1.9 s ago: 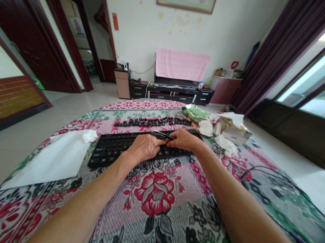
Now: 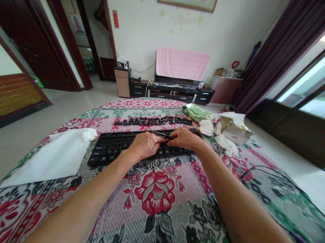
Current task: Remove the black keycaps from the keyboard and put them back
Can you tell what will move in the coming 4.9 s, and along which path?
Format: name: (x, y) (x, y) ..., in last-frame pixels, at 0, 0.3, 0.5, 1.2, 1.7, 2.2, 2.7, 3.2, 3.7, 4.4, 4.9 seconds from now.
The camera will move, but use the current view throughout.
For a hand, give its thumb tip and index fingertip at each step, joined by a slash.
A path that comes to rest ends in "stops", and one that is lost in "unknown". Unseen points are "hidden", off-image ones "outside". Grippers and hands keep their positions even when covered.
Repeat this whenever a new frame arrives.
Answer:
black-handled metal keycap puller: (164, 136) (164, 135) (165, 135) (167, 133) (166, 134) (166, 134) (166, 133) (167, 134) (170, 132) (189, 122) (176, 128)
left hand: (159, 143)/(165, 140) (164, 143)/(167, 139) (165, 142)/(167, 139) (166, 143)/(165, 142) (166, 143)/(165, 142) (163, 139)/(168, 139) (164, 141)/(168, 141) (165, 143)/(165, 143) (166, 144)/(165, 143) (165, 143)/(165, 142) (166, 141)/(168, 140)
right hand: (170, 144)/(170, 144) (170, 144)/(170, 145) (170, 144)/(171, 144) (170, 142)/(171, 143) (170, 141)/(172, 144) (170, 141)/(172, 144) (169, 141)/(172, 144) (169, 141)/(173, 144) (170, 137)/(173, 142) (185, 127)/(184, 131) (172, 136)/(169, 137)

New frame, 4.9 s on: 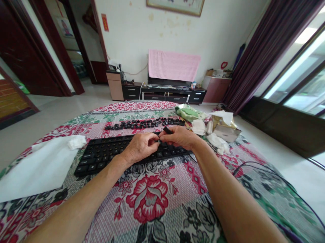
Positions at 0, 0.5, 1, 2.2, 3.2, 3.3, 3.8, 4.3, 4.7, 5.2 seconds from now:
black-handled metal keycap puller: (167, 130) (164, 127) (161, 129) (159, 137) (160, 135) (168, 128) (171, 126) (161, 132) (159, 134) (159, 135)
left hand: (157, 144)/(159, 142) (156, 140)/(157, 135) (156, 140)/(158, 137) (156, 144)/(159, 146) (156, 143)/(158, 146) (152, 139)/(156, 140) (146, 139)/(150, 140) (146, 142)/(150, 142) stops
right hand: (163, 138)/(160, 139) (159, 133)/(157, 134) (157, 136)/(155, 135) (162, 146)/(162, 145) (160, 141)/(163, 145) (164, 131)/(166, 137) (166, 129)/(165, 130) (157, 139)/(155, 138) (157, 142)/(156, 141) (156, 143)/(155, 143)

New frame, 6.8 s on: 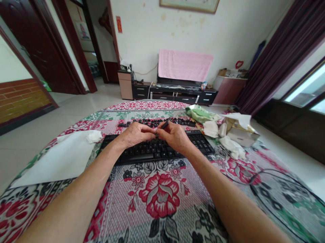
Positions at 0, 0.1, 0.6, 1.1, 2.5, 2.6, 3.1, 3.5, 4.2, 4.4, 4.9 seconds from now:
black-handled metal keycap puller: (165, 125) (164, 125) (161, 130) (161, 129) (193, 124) (193, 126) (190, 129) (190, 128) (190, 128) (191, 128) (186, 128)
left hand: (155, 136)/(156, 133) (154, 136)/(157, 133) (154, 136)/(154, 137) (156, 134)/(154, 136) (143, 140)/(144, 138) (143, 139)/(144, 138) (144, 136)/(145, 136) (145, 137)/(146, 137) (148, 140)/(147, 140) stops
right hand: (159, 131)/(158, 131) (158, 131)/(157, 130) (156, 136)/(155, 135) (155, 134)/(155, 134) (190, 129)/(188, 130) (191, 132)/(188, 132) (187, 136)/(185, 136) (186, 133)/(186, 135) (186, 133)/(185, 136) (187, 133)/(185, 136) (183, 134)/(183, 135)

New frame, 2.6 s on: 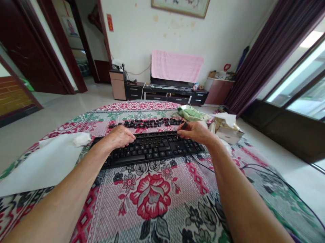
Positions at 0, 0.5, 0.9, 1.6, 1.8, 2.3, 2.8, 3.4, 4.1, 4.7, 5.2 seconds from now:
black-handled metal keycap puller: (183, 126) (181, 129) stops
left hand: (135, 141)/(136, 139) (136, 137)/(137, 137) (137, 138)/(138, 138) (139, 141)/(139, 141) stops
right hand: (181, 132)/(179, 132) (178, 136)/(176, 136) (177, 133)/(177, 135) stops

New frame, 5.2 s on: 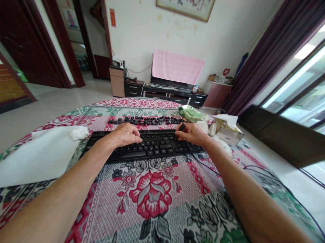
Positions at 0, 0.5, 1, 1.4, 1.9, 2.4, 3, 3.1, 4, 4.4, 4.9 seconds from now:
black-handled metal keycap puller: (182, 127) (183, 126) (182, 127) (182, 128) (194, 119) (177, 121) (166, 129) (164, 130) (172, 123) (173, 123) (179, 121)
left hand: (141, 140)/(139, 138) (141, 140)/(139, 138) (141, 140)/(139, 138) (141, 140)/(139, 139) (141, 140)/(139, 139) (156, 135)/(156, 131) (156, 133)/(155, 134) (156, 132)/(154, 134) (156, 127)/(155, 127) (158, 128)/(160, 127) (158, 130)/(160, 124)
right hand: (178, 133)/(177, 133) (179, 131)/(177, 132) (179, 132)/(177, 133) (179, 134)/(178, 133) (186, 124)/(184, 124) (171, 128)/(170, 127) (160, 136)/(158, 131) (159, 136)/(157, 131) (165, 125)/(163, 123) (165, 125)/(163, 122) (174, 125)/(168, 122)

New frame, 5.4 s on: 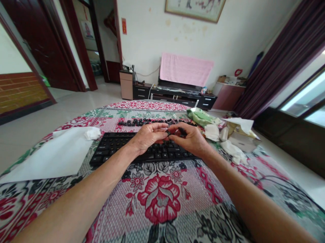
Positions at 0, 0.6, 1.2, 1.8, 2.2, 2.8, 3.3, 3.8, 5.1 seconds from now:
black-handled metal keycap puller: (181, 130) (171, 133) (171, 137) (171, 137) (171, 137) (171, 137) (169, 138) (169, 138) (174, 129)
left hand: (168, 135)/(170, 126) (160, 134)/(162, 131) (159, 141)/(164, 142) (164, 146)/(167, 145) (165, 146)/(166, 144) (166, 143)/(165, 144) (167, 145)/(165, 145) (166, 145)/(164, 145) (165, 132)/(160, 140)
right hand: (174, 136)/(170, 131) (172, 144)/(168, 141) (170, 147)/(168, 145) (170, 147)/(167, 146) (171, 147)/(167, 146) (171, 146)/(168, 146) (171, 146)/(168, 146) (170, 146)/(168, 146) (168, 137)/(170, 137)

